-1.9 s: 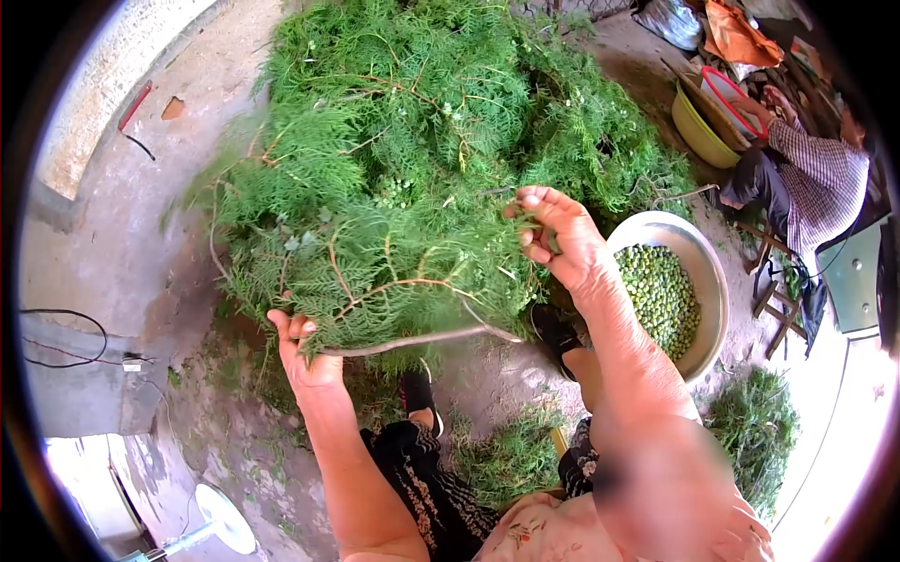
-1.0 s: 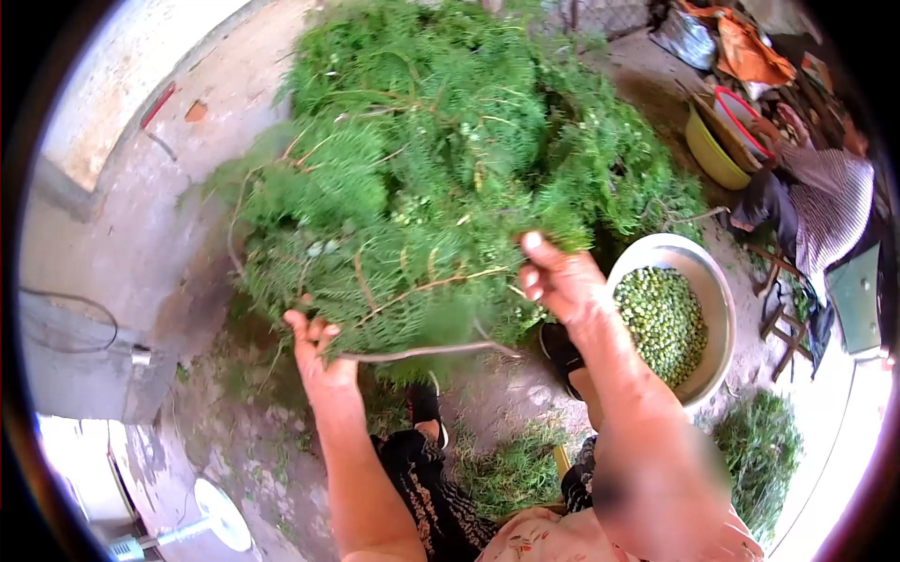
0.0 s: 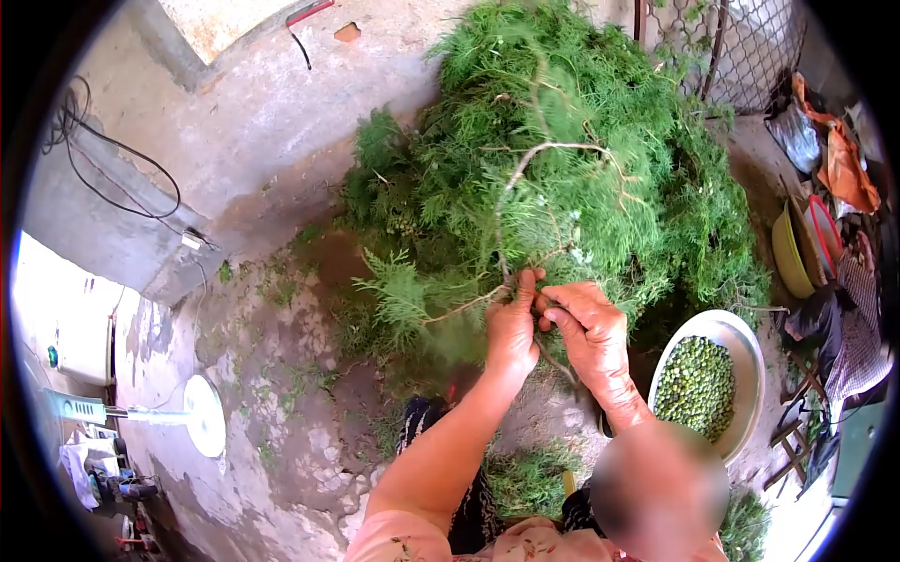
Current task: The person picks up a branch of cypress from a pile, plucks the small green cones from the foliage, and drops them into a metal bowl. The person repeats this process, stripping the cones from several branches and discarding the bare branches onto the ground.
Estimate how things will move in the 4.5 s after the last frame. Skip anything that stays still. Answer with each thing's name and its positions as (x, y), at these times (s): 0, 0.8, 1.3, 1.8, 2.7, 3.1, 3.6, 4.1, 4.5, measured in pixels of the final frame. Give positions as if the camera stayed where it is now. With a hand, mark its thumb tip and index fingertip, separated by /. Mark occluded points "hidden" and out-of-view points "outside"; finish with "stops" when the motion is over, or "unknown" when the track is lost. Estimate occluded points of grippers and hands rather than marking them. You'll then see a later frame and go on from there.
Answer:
curved cypress branch with green cones: (532, 232) (553, 234) (524, 200) (581, 220) (611, 252) (605, 249) (607, 244) (610, 244) (602, 230)
left hand: (526, 271)/(539, 274) (530, 281)/(540, 276) (501, 255)/(519, 260) (538, 277)/(555, 288) (561, 299)/(568, 312) (554, 292)/(561, 308) (560, 290)/(566, 307) (554, 295)/(560, 311) (527, 281)/(541, 299)
right hand: (549, 316)/(546, 291) (512, 341)/(506, 324) (558, 323)/(566, 294) (599, 275)/(614, 251) (657, 259)/(651, 248) (645, 278)/(636, 253) (646, 264)/(649, 254) (679, 250)/(673, 244) (691, 247)/(675, 249)

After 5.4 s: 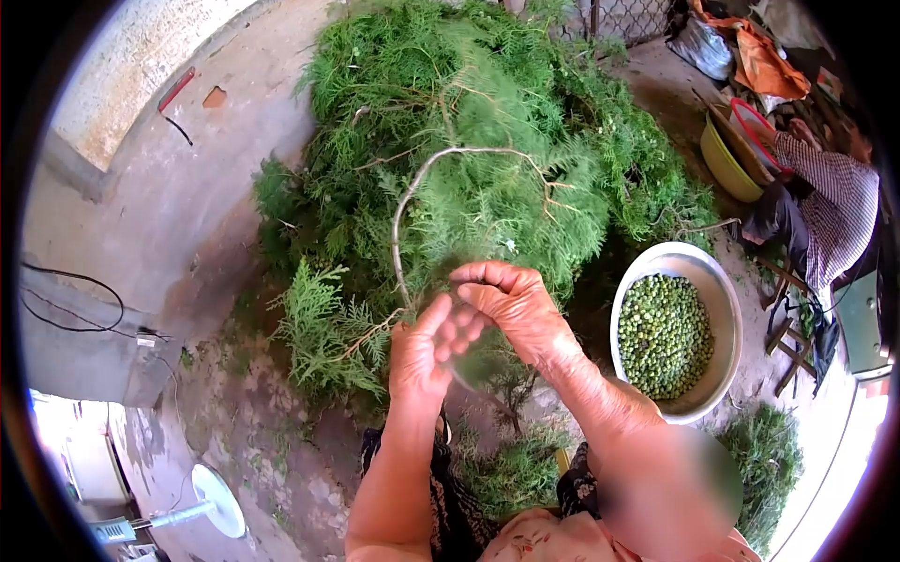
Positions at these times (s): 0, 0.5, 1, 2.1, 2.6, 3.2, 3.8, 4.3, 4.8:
curved cypress branch with green cones: (453, 236) (442, 232) (457, 221) (473, 232) (481, 232) (433, 252) (426, 260) (423, 262) (445, 268)
left hand: (449, 295)/(452, 302) (422, 291)/(442, 298) (434, 296)/(447, 314) (441, 298)/(461, 301) (489, 355)/(467, 386) (436, 299)/(420, 284) (437, 293)/(438, 304) (426, 298)/(418, 303) (447, 310)/(434, 312)
right hand: (465, 289)/(454, 280) (498, 264)/(465, 249) (488, 264)/(455, 254) (470, 274)/(468, 289) (476, 275)/(481, 284) (448, 308)/(456, 317) (438, 324)/(437, 321) (450, 307)/(454, 306) (469, 275)/(466, 264)

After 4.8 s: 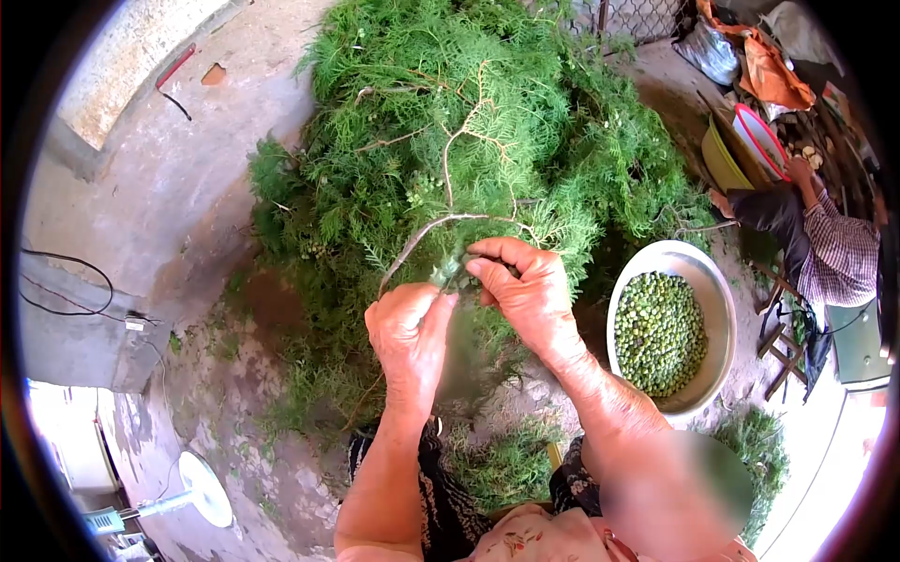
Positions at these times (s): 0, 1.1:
curved cypress branch with green cones: (450, 253) (491, 275)
left hand: (451, 297)/(437, 299) (464, 318)/(470, 310)
right hand: (476, 261)/(473, 250) (493, 319)/(483, 298)

